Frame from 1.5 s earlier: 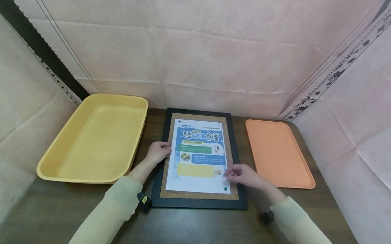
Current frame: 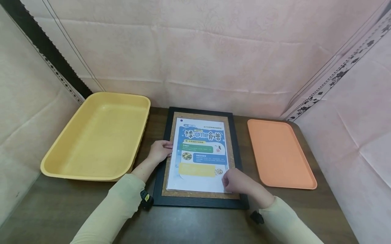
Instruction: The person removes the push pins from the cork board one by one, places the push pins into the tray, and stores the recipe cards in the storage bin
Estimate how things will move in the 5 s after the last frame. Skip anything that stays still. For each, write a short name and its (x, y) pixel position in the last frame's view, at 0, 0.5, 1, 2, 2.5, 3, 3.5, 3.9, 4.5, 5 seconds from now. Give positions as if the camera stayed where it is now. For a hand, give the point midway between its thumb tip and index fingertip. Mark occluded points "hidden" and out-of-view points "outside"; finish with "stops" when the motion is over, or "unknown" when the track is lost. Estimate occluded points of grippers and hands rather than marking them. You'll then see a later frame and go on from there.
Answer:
right hand: (222, 190) (222, 191) (222, 190) (222, 190) (223, 191) (222, 190) (221, 191) (223, 188) (228, 173) (241, 159)

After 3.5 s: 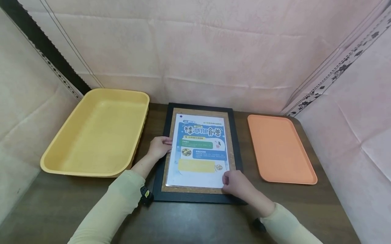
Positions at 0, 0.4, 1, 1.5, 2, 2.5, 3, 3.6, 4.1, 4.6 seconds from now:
right hand: (221, 187) (222, 184) (228, 169) (241, 155) (255, 148) (270, 149) (272, 151) (269, 153) (270, 141) (245, 122)

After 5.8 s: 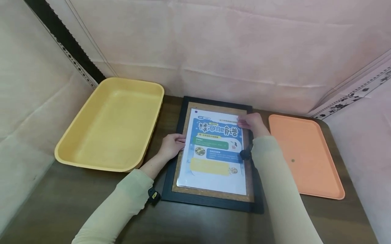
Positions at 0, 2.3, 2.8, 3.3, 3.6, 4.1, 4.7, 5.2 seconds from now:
right hand: (239, 117) (236, 116) (238, 117) (242, 117) (251, 116) (276, 125) (299, 147) (297, 153)

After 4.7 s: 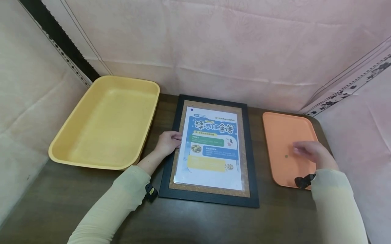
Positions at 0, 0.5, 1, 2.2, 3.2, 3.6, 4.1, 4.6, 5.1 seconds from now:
right hand: (292, 143) (290, 149) (289, 150) (241, 102) (197, 109) (191, 109) (190, 112) stops

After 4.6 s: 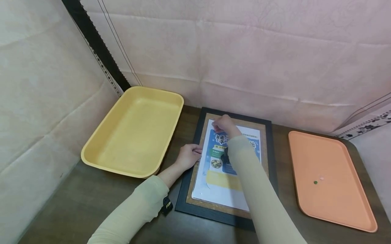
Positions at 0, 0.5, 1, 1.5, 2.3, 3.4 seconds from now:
laminated recipe card: (230, 163) (230, 163) (230, 163) (230, 163) (234, 162) (209, 130)
left hand: (201, 151) (201, 151) (201, 151) (201, 151) (204, 147) (172, 117)
right hand: (211, 124) (214, 124) (226, 123) (251, 132) (296, 156) (327, 177)

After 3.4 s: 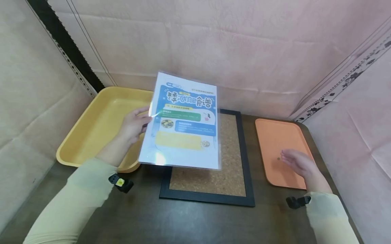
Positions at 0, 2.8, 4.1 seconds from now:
laminated recipe card: (184, 120) (110, 129) (107, 129)
left hand: (149, 112) (93, 103) unknown
right hand: (283, 152) (285, 159) unknown

